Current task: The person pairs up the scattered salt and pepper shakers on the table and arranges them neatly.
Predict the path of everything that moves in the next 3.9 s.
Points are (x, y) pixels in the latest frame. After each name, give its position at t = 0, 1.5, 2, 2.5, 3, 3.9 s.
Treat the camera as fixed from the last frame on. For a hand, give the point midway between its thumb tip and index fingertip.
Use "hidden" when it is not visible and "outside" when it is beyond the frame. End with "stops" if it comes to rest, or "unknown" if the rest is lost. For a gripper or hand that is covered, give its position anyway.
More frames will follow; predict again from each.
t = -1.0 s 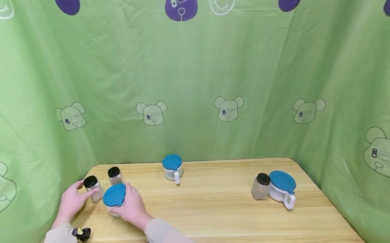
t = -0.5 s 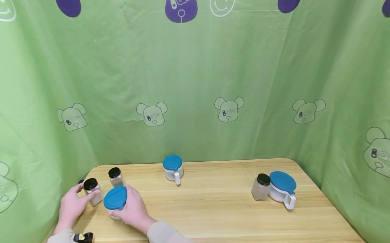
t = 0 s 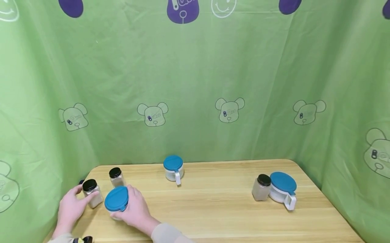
black-capped glass shaker: (92, 192) (101, 189) (108, 189) (116, 189) (124, 191) (138, 193)
white seasoning pot with blue lid: (117, 203) (134, 202) (142, 201) (148, 199) (155, 198) (168, 195)
left hand: (103, 187) (111, 185) (119, 184) (126, 184) (135, 185) (148, 189)
right hand: (129, 196) (145, 196) (152, 195) (159, 193) (166, 192) (179, 189)

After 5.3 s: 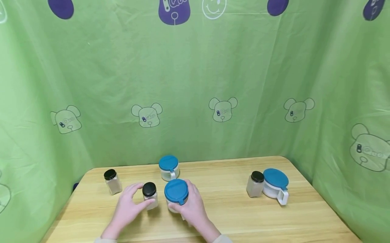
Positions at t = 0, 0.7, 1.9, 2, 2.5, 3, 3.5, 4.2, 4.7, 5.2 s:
black-capped glass shaker: (150, 195) (159, 192) (173, 187) (174, 187) (179, 184) (185, 183) (190, 183) (196, 185) (198, 187) (199, 188)
white seasoning pot with blue lid: (177, 195) (187, 191) (200, 186) (202, 185) (206, 185) (211, 183) (214, 183) stops
left hand: (160, 190) (169, 187) (184, 183) (185, 182) (190, 180) (195, 178) (199, 177) (206, 179) stops
right hand: (187, 190) (198, 186) (211, 182) (212, 181) (216, 179) (221, 178) (225, 178) stops

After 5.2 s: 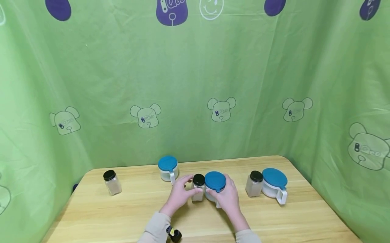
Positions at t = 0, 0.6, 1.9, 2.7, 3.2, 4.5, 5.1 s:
left hand: (208, 181) (208, 181) (205, 182) (206, 183) (203, 179) (166, 162) (147, 161)
right hand: (226, 180) (226, 181) (226, 182) (225, 181) (223, 178) (205, 177) (184, 179)

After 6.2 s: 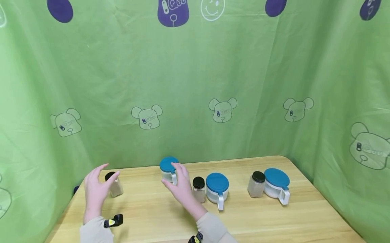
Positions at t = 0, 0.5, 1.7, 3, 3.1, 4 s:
left hand: (124, 167) (122, 174) (122, 179) (123, 179) (122, 180) (124, 177)

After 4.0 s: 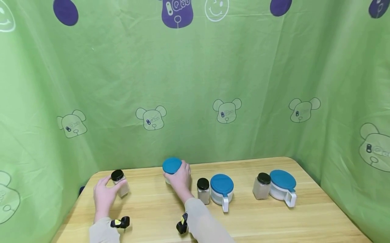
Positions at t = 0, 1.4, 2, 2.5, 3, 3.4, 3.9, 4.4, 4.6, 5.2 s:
black-capped glass shaker: (120, 182) (128, 180) (133, 182) (138, 184) (140, 186) (143, 188) (145, 189) stops
white seasoning pot with blue lid: (173, 170) (171, 177) (172, 180) (172, 183) (171, 187) (170, 190) (173, 192) stops
left hand: (129, 178) (138, 174) (143, 176) (149, 179) (150, 181) (154, 182) (157, 183) stops
right hand: (183, 166) (179, 173) (180, 174) (181, 177) (181, 182) (179, 185) (182, 188) stops

